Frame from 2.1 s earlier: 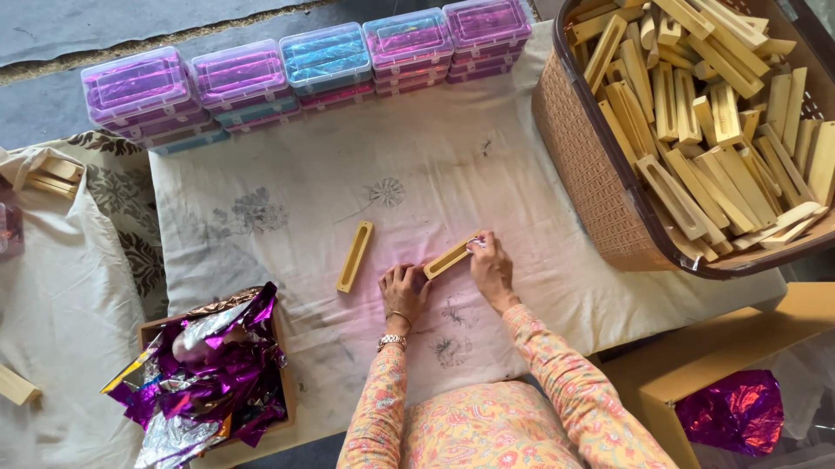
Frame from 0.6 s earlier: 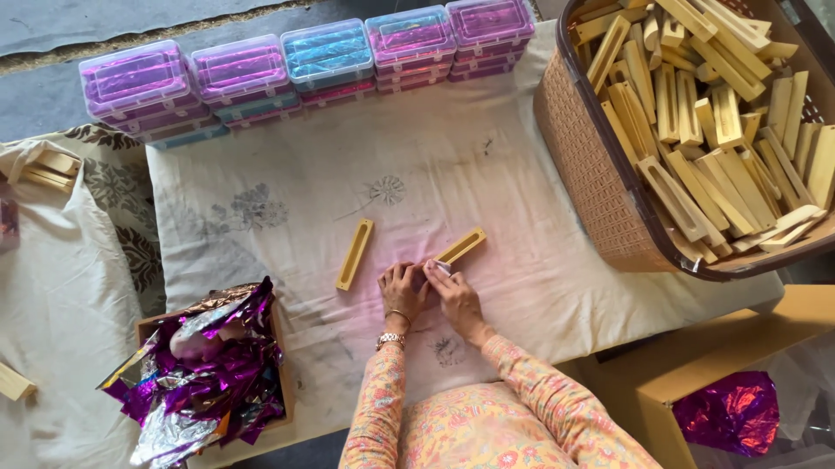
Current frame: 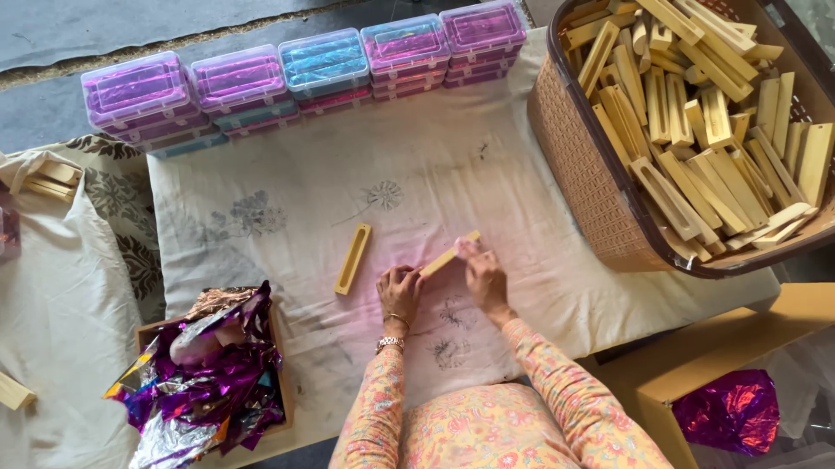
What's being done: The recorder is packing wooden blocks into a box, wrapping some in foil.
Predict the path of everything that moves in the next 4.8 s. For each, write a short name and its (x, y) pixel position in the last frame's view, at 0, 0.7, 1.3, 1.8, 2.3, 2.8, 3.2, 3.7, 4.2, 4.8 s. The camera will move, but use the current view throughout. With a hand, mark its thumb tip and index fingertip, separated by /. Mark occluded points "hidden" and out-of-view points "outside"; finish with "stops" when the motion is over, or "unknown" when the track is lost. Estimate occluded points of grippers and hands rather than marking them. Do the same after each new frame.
small pink cloth: (462, 246) (436, 269) (435, 271) (467, 243) (475, 235) (450, 258) (444, 264) (463, 244) (473, 236) (467, 239)
right hand: (471, 262)/(458, 242) (446, 290)/(424, 269) (448, 290)/(428, 267) (472, 263)/(457, 240) (480, 253)/(464, 233) (457, 278)/(435, 260) (452, 280)/(435, 259) (468, 259)/(455, 238) stops

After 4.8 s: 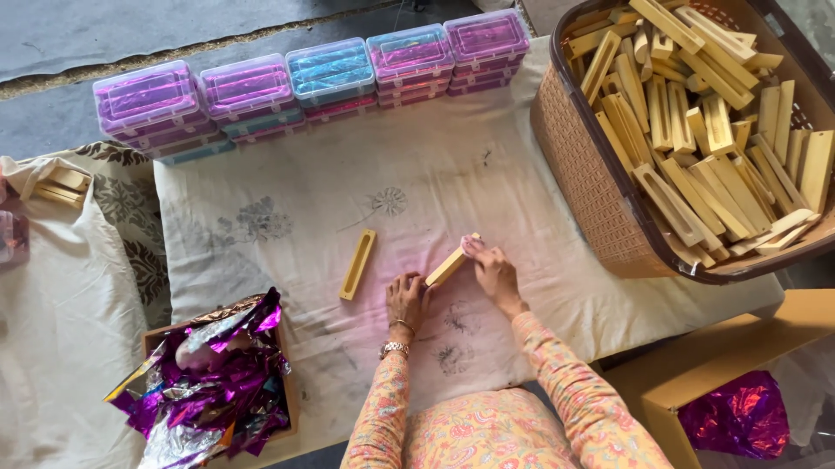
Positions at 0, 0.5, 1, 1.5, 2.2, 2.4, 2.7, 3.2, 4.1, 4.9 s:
small pink cloth: (471, 242) (442, 273) (436, 276) (472, 244) (457, 257) (432, 276) (476, 240) (464, 254) (454, 260) (435, 278)
left hand: (434, 287)/(424, 279) (429, 287)/(419, 269) (431, 291)/(416, 262) (429, 290)/(416, 262) (430, 290)/(418, 264) stops
right hand: (477, 260)/(463, 240) (452, 295)/(434, 272) (449, 296)/(429, 270) (479, 266)/(463, 239) (470, 275)/(448, 251) (445, 294)/(424, 272) (483, 259)/(467, 236) (475, 275)/(453, 252) (461, 276)/(443, 252) (448, 294)/(428, 275)

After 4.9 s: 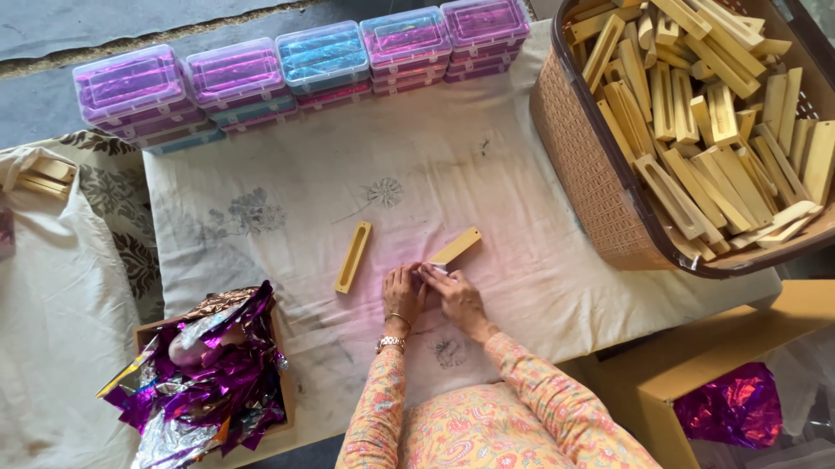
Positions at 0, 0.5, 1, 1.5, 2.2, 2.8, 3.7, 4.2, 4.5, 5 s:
small pink cloth: (433, 271) (442, 261) (473, 232) (462, 240) (476, 223) (474, 224) (436, 265) (459, 239) (451, 255) (434, 274)
right hand: (446, 287)/(426, 268) (453, 279)/(433, 256) (478, 249)/(463, 232) (477, 259)/(452, 239) (482, 244)/(466, 224) (480, 241)/(467, 222) (449, 287)/(426, 267) (467, 258)/(451, 235) (464, 275)/(439, 255) (443, 291)/(424, 269)

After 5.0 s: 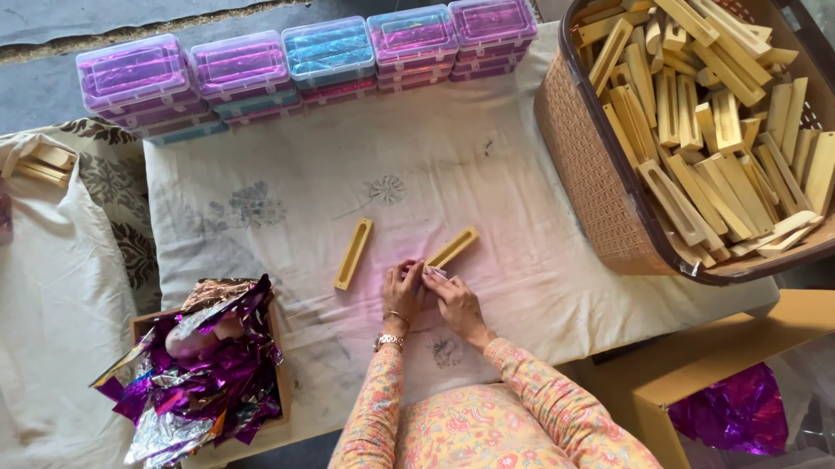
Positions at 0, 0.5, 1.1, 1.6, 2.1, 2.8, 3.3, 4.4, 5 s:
grooved wooden block: (450, 250) (448, 258) (450, 258) (454, 258) (453, 258) (451, 254) (451, 265) (441, 266) (444, 267)
grooved wooden block: (352, 253) (352, 253) (352, 253) (352, 253) (359, 260) (441, 281) (451, 258) (440, 258) (443, 259)
small pink cloth: (434, 274) (475, 244) (483, 242) (554, 227) stops
left hand: (424, 281)/(421, 260) (426, 280)/(421, 258) (427, 282)/(423, 260) (430, 277)/(418, 257) (384, 269)/(375, 258) (410, 275)/(422, 278) (429, 286)/(426, 256) (412, 274)/(405, 252) (411, 275)/(402, 250)
right hand: (443, 291)/(425, 270) (479, 262)/(461, 241) (493, 260)/(472, 238) (524, 260)/(545, 233) (492, 283)/(496, 261) (454, 288)/(448, 263) (474, 262)/(457, 243) (466, 263)/(458, 244) (473, 263)/(468, 244)

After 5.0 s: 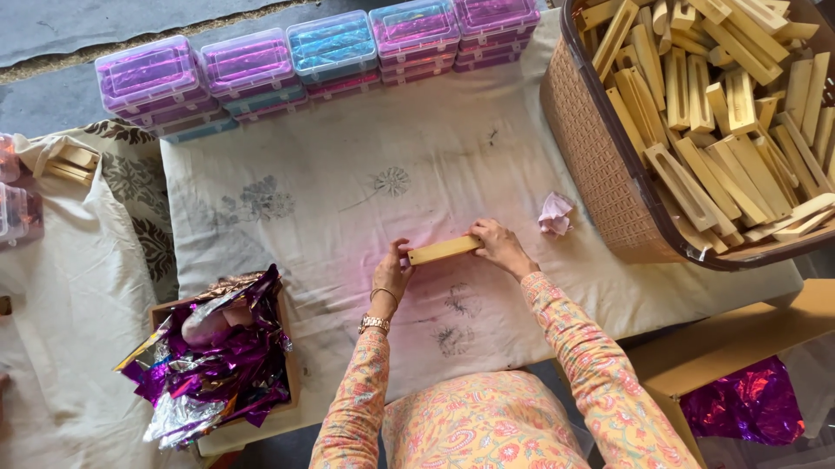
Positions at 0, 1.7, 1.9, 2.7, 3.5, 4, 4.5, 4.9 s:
grooved wooden block: (445, 257) (383, 282) stops
grooved wooden block: (444, 249) (383, 276) stops
right hand: (476, 253)/(471, 234) (482, 234)/(474, 225) (483, 235)/(474, 229) (436, 238)/(435, 230) (335, 370)/(313, 349) (338, 369)/(316, 344) (314, 356)/(302, 333) (313, 355)/(300, 331)

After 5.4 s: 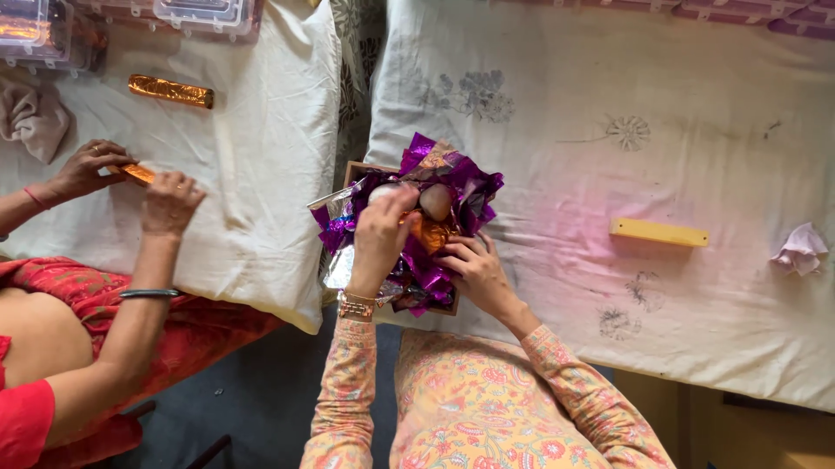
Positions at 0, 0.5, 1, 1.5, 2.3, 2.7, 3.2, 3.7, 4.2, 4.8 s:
orange foil sheet: (434, 233) (434, 233) (434, 233) (434, 233) (426, 233) (434, 247) (380, 392) (522, 327) (623, 327) (714, 320)
left hand: (419, 217)/(413, 191) (434, 244)/(434, 233) (451, 265)/(447, 241) (439, 256)/(438, 248) (423, 239)/(427, 220) (419, 260)/(423, 256) (415, 291)/(395, 284) (513, 254)/(525, 236) (577, 256)/(570, 227) (627, 258)/(621, 235)
right hand: (449, 275)/(440, 261) (458, 272)/(442, 259) (462, 255)/(457, 239) (469, 268)/(467, 262) (455, 283)/(451, 271) (447, 272)/(445, 255) (462, 273)/(461, 258) (533, 270)/(532, 240) (573, 278)/(573, 253) (602, 288)/(611, 256)

